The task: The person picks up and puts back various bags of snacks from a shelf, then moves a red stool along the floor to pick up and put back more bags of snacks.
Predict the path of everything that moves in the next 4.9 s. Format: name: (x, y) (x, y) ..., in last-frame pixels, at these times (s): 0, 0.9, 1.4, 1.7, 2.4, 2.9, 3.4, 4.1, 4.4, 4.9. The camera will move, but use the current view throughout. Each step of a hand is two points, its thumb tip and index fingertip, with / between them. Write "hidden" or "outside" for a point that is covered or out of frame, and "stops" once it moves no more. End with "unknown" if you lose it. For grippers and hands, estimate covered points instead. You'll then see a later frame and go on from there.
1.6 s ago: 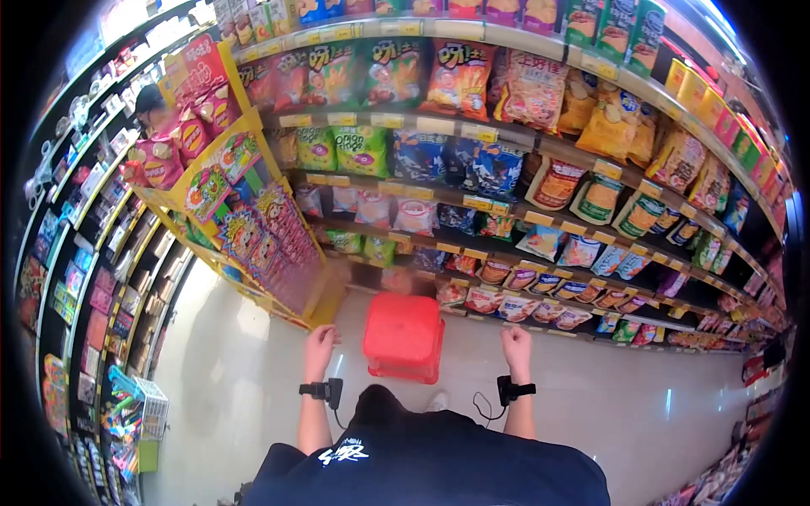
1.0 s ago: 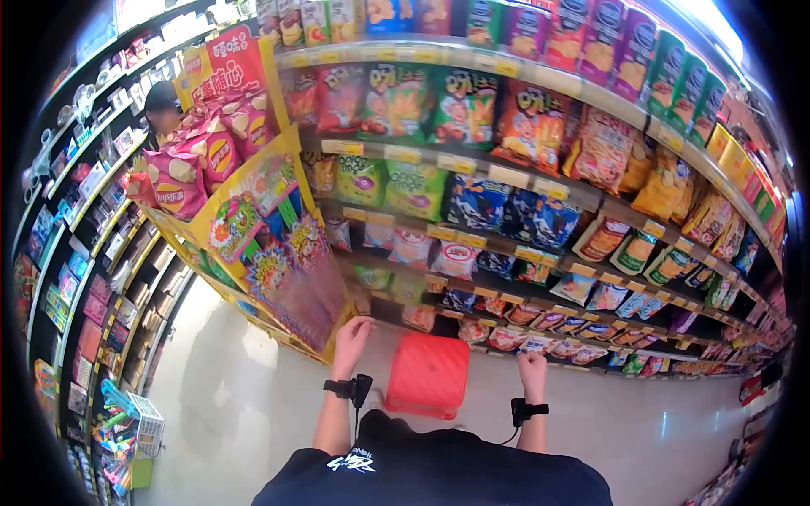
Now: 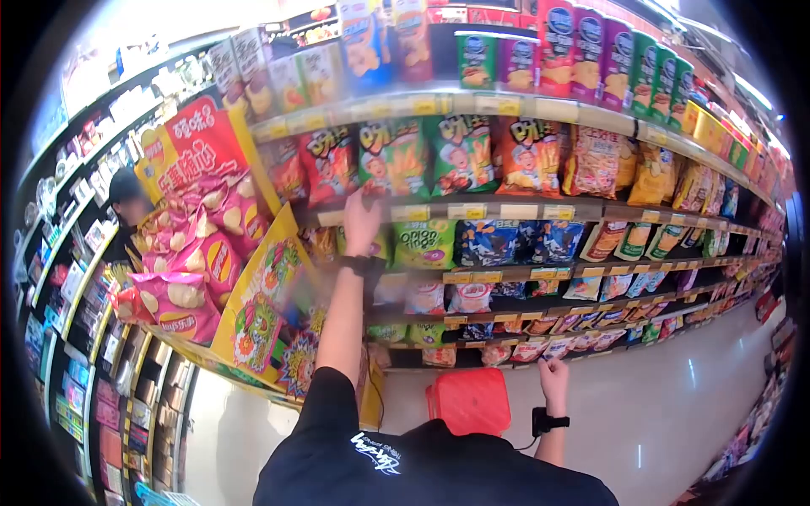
green potato snack bag: (392, 158) (392, 158) (393, 158) (387, 161) (475, 350) (507, 349) (534, 368) (479, 401) (477, 385) (477, 385)
left hand: (376, 202)/(362, 188) (377, 198)/(358, 186) (369, 190)/(359, 184) (372, 198)/(365, 194) (425, 386)/(425, 375) (442, 374)/(441, 365) (465, 397)/(460, 394) (439, 387)/(437, 385) (443, 365)/(439, 364) (392, 345)/(394, 343)
right hand: (541, 358)/(546, 372) (578, 368)/(579, 380) (573, 368)/(574, 381) (567, 367)/(569, 380) (509, 330)/(499, 327) (551, 334)/(556, 324) (583, 340)/(582, 334) (519, 398)/(517, 401) (509, 402)/(516, 401) (503, 367)/(500, 368)

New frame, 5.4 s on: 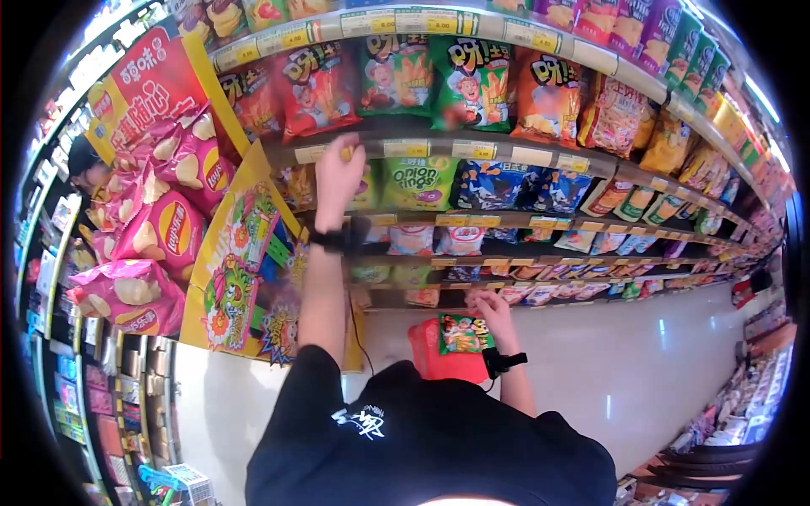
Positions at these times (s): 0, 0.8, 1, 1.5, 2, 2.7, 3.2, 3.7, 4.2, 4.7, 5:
green potato snack bag: (396, 76) (398, 75) (405, 73) (382, 80) (391, 205) (422, 294) (443, 279) (441, 279) (474, 310) (473, 353) (476, 337)
left hand: (362, 146)/(355, 138) (383, 109)/(363, 96) (387, 102)/(363, 86) (345, 106)/(335, 102) (326, 242)/(328, 228) (369, 304)/(363, 298) (372, 271)/(379, 267) (383, 270)/(390, 268) (422, 308)/(423, 304) (435, 348)/(437, 336) (446, 335)/(441, 320)
right hand: (478, 299)/(474, 297) (487, 276)/(484, 273) (493, 257)/(491, 255) (480, 236)/(478, 231) (492, 239)/(475, 228) (466, 265)/(457, 265) (494, 266)/(495, 269) (496, 271)/(496, 271) (524, 298)/(522, 301) (507, 352)/(507, 355) (503, 343)/(504, 341)

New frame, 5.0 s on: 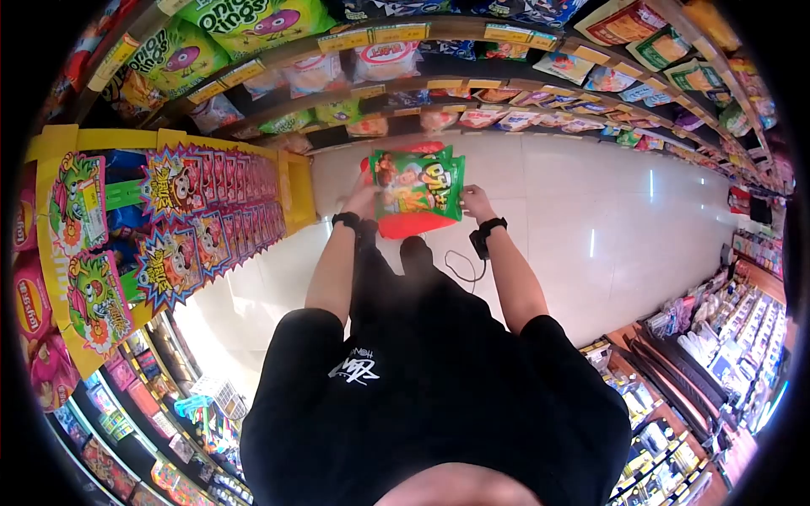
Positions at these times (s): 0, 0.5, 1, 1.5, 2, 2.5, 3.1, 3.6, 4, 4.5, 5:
red potato snack bag: hidden hidden hidden hidden hidden hidden hidden hidden hidden (186, 85) (317, 174)
left hand: (378, 190)/(372, 169) (390, 198)/(385, 174) (391, 194)/(384, 176) (392, 190)/(388, 173) (364, 188)/(362, 172) (221, 198)/(219, 183) (176, 153)/(182, 144) (145, 175)/(149, 168) (142, 169)/(148, 152) (127, 223)/(137, 170) (204, 199)/(230, 170)
right hand: (459, 193)/(461, 188) (449, 193)/(453, 185) (442, 192)/(451, 184) (443, 186)/(451, 176) (451, 184)/(454, 172) (372, 136)/(368, 125) unknown

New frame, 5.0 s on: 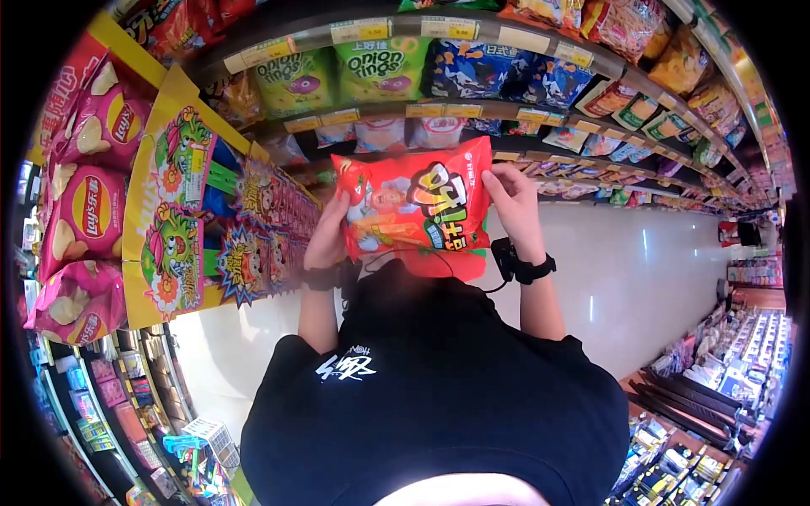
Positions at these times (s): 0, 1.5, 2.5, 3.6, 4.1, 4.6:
red potato snack bag: (413, 202) (433, 277) (426, 327) (444, 274) stops
left hand: (346, 191)/(363, 178) (388, 249)/(399, 250) (384, 324)/(385, 324) (421, 286)/(409, 270) (381, 299)/(383, 287) (315, 313)/(319, 304)
right hand: (485, 177)/(483, 174) (488, 263)/(487, 266) (470, 322)/(470, 324) (474, 274)/(474, 270) (464, 287)/(462, 284) (419, 297)/(413, 292)

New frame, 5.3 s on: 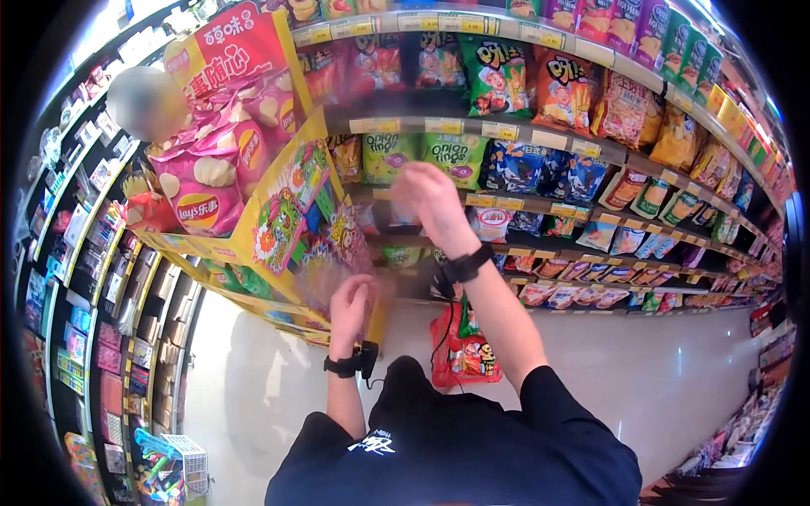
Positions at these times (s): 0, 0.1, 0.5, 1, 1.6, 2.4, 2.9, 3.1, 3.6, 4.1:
red potato snack bag: (376, 63) (376, 63) (376, 63) (368, 67) (365, 70) (372, 77) (391, 72) (407, 90) (484, 236) (513, 270)
left hand: (366, 286)/(371, 280) (367, 282)/(374, 277) (379, 240)/(386, 238) (368, 221)/(374, 219) (374, 219)/(380, 218) (374, 218)/(381, 216) (375, 224)/(381, 223) (381, 222)/(388, 217) (433, 286)/(437, 286) (458, 312)/(456, 312)
right hand: (413, 174)/(406, 168) (414, 147)/(409, 143) (384, 56)/(382, 57) (382, 49)/(380, 52) (379, 49)/(379, 51) (380, 50)/(391, 52) (414, 55)/(417, 57) (437, 75)/(436, 79) (532, 248)/(539, 230) (584, 291)/(579, 274)

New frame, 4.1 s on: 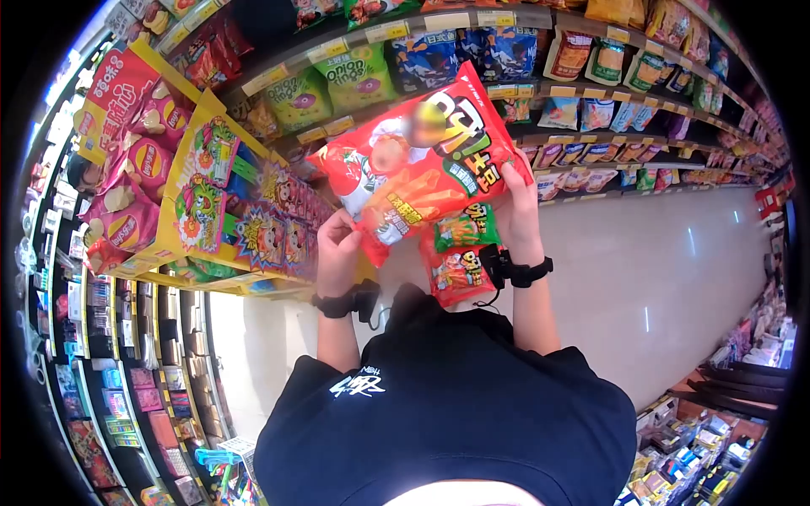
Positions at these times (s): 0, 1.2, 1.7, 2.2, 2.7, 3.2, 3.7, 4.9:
red potato snack bag: (415, 164) (413, 170) (415, 171) (395, 197) (387, 228) (380, 298) (424, 332) (464, 285)
left hand: (360, 229)/(359, 230) (350, 238)/(357, 189) (341, 226)/(340, 222) (329, 241)/(331, 238) (320, 271)/(321, 268) (320, 324)/(322, 324) (369, 341)/(370, 342) (427, 294)/(428, 289)
right hand: (505, 166)/(498, 147) (509, 174)/(499, 170) (512, 160)/(500, 161) (477, 173)/(470, 183) (468, 202)/(462, 212) (449, 285)/(449, 284) (480, 333)/(481, 334) (499, 285)/(499, 284)

